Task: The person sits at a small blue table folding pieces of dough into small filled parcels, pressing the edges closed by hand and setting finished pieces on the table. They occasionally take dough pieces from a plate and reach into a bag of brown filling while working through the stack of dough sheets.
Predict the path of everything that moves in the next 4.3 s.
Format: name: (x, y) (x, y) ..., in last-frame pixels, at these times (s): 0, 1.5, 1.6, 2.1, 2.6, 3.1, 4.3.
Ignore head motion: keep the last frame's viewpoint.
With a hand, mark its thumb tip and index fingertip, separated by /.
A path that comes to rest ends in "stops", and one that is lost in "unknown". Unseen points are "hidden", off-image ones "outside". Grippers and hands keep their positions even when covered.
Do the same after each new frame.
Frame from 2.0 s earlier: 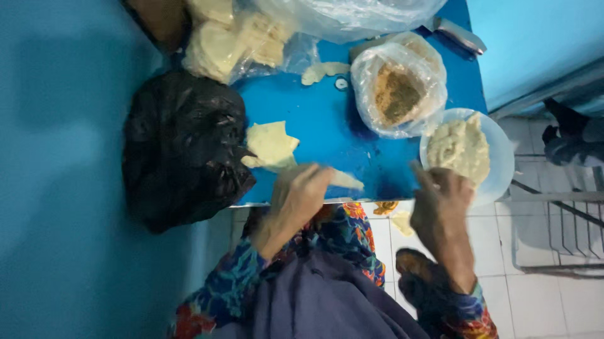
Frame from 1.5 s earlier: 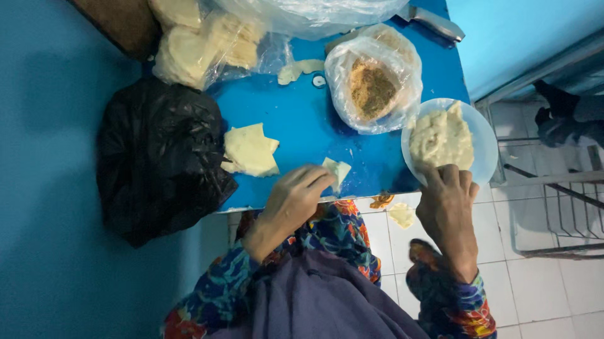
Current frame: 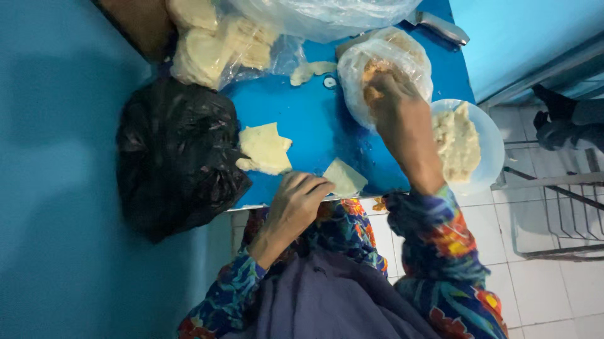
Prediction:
pale dough sheet: (344, 178) (343, 178) (342, 177) (340, 166) (341, 168) (336, 171) hidden
left hand: (322, 194)/(330, 185) (335, 201)/(336, 182) (334, 202)/(336, 185) (332, 184)/(337, 175) (332, 180)/(333, 178) (327, 185)/(329, 177) (266, 140)/(259, 134)
right hand: (383, 106)/(378, 83) (364, 179)/(364, 155) (363, 181)/(362, 155) (345, 180)/(337, 152) (347, 179)/(344, 151) (355, 185)/(341, 159) (348, 138)/(346, 112)

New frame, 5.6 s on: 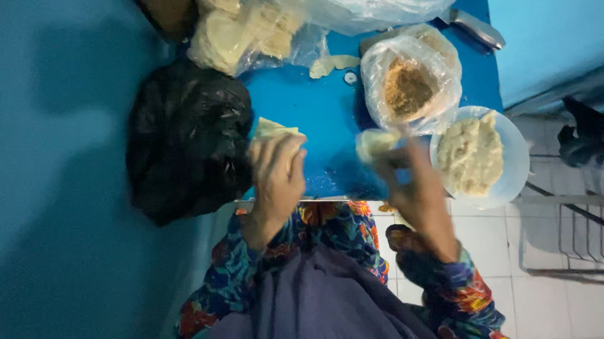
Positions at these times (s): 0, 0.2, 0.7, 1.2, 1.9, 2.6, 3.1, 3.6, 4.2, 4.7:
pale square dough sheet: (376, 145) (349, 166) (354, 175) (347, 163) (345, 171) (358, 173) (352, 177) (353, 180) stops
folded pale dough sheet: hidden hidden (403, 137) (286, 139) stops
small thin dough sheet: hidden hidden hidden hidden hidden (392, 113) (357, 151) (354, 183) stops
left hand: (304, 152)/(304, 143) (337, 186)/(341, 178) (336, 183)/(341, 180) (321, 170)/(328, 160) (334, 193)/(341, 183) (355, 193)/(354, 183) (336, 193)/(335, 174) (331, 199)/(340, 191) (340, 207)/(343, 191) (347, 207)/(348, 191)
right hand: (375, 172)/(396, 125) (355, 186)/(360, 138) (422, 139)/(460, 94) (365, 176)/(376, 122) (360, 174)/(368, 123) (405, 133)/(428, 81) (375, 174)/(370, 136) (438, 204)/(449, 172) (435, 202)/(426, 177) (386, 179)/(367, 149)

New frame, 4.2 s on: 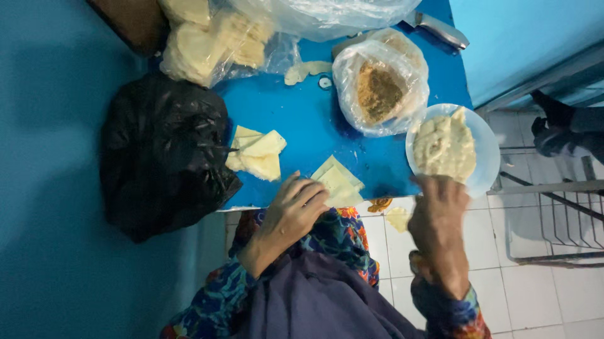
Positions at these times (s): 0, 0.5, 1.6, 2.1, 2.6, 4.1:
right hand: (417, 198)/(407, 175) (369, 180)/(348, 151) (433, 196)/(427, 176) (355, 176)/(334, 152) (381, 102)/(376, 81) (364, 212)/(346, 188)

